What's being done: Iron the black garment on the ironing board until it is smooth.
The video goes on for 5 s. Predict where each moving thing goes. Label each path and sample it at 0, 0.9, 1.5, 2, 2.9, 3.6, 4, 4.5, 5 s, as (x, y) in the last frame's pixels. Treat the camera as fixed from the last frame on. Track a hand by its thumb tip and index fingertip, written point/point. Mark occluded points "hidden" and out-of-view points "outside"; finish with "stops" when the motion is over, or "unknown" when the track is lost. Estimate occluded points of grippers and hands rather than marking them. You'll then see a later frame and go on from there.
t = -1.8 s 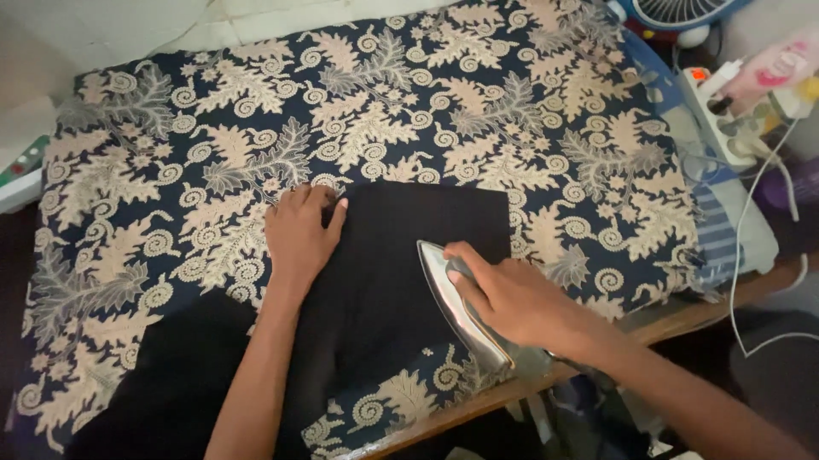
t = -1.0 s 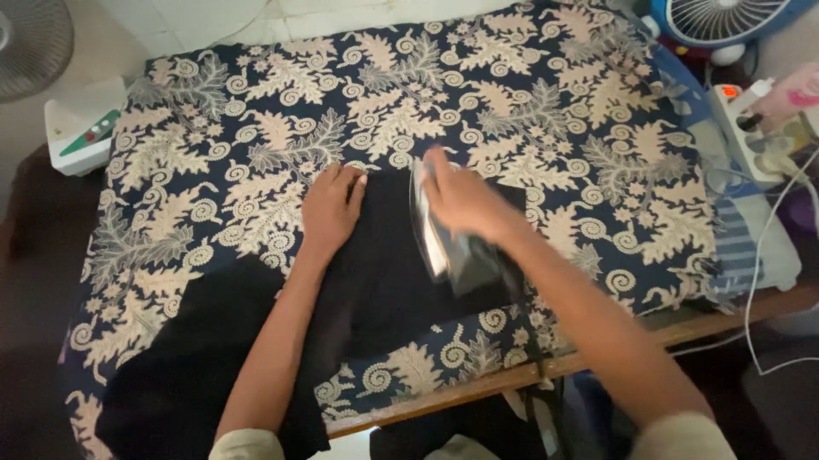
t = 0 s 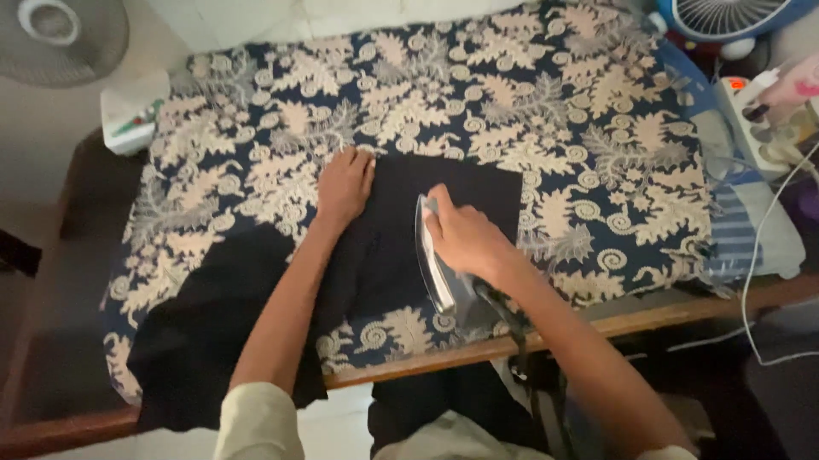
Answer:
grey and silver clothes iron: (454, 264) (437, 161) (436, 190) (454, 200) (470, 180) (488, 151) (514, 212) (511, 188) (506, 234)
left hand: (372, 160)/(368, 157) (374, 163)/(385, 163) (386, 167)/(396, 159) (393, 171)/(395, 164) (404, 183)/(407, 166) (408, 187)/(413, 169) (403, 184)/(410, 171) (401, 182)/(405, 170) (388, 170)/(393, 165)
right hand: (423, 215)/(427, 200) (415, 121)/(422, 109) (418, 147)/(424, 144) (432, 157)/(436, 152) (447, 132)/(453, 123) (479, 101)/(485, 93) (498, 161)/(505, 152) (496, 140)/(504, 138) (489, 185)/(492, 177)

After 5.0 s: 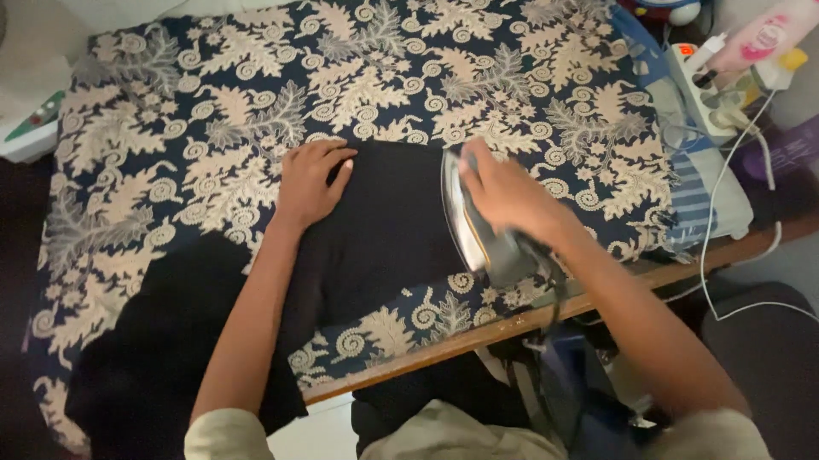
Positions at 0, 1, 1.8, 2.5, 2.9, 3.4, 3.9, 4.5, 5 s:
grey and silver clothes iron: (484, 221) (450, 263) (394, 154) (405, 171) (411, 211) (410, 226) (402, 179) (404, 207) (403, 217)
left hand: (351, 160)/(356, 153) (334, 156)/(331, 142) (326, 161)/(331, 153) (328, 160)/(335, 160) (330, 160)/(336, 161) (331, 166)/(342, 159) (334, 165)/(338, 155) (342, 168)/(351, 152) (345, 172)/(349, 156)
right hand: (463, 172)/(465, 162) (420, 222)/(415, 210) (370, 106)/(380, 95) (380, 115)/(385, 102) (383, 164)/(394, 143) (384, 177)/(394, 173) (377, 126)/(382, 119) (389, 152)/(390, 149) (380, 166)/(384, 162)

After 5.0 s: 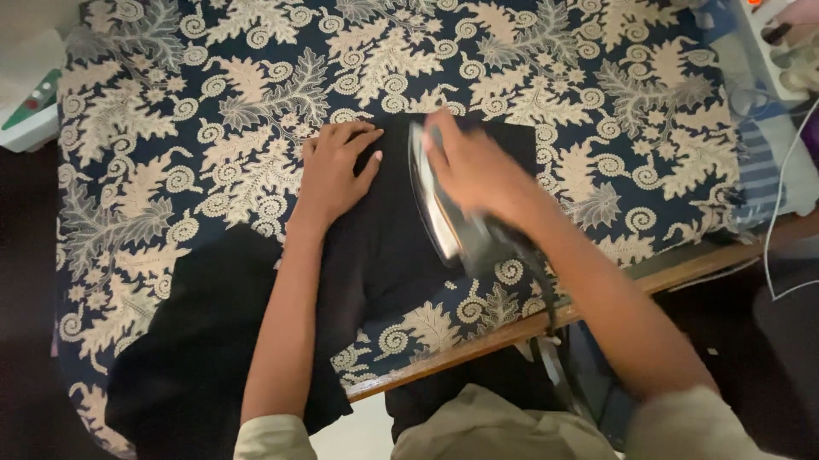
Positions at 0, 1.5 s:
grey and silver clothes iron: (450, 204) (445, 187)
right hand: (427, 149)/(427, 143) (420, 126)/(425, 120)

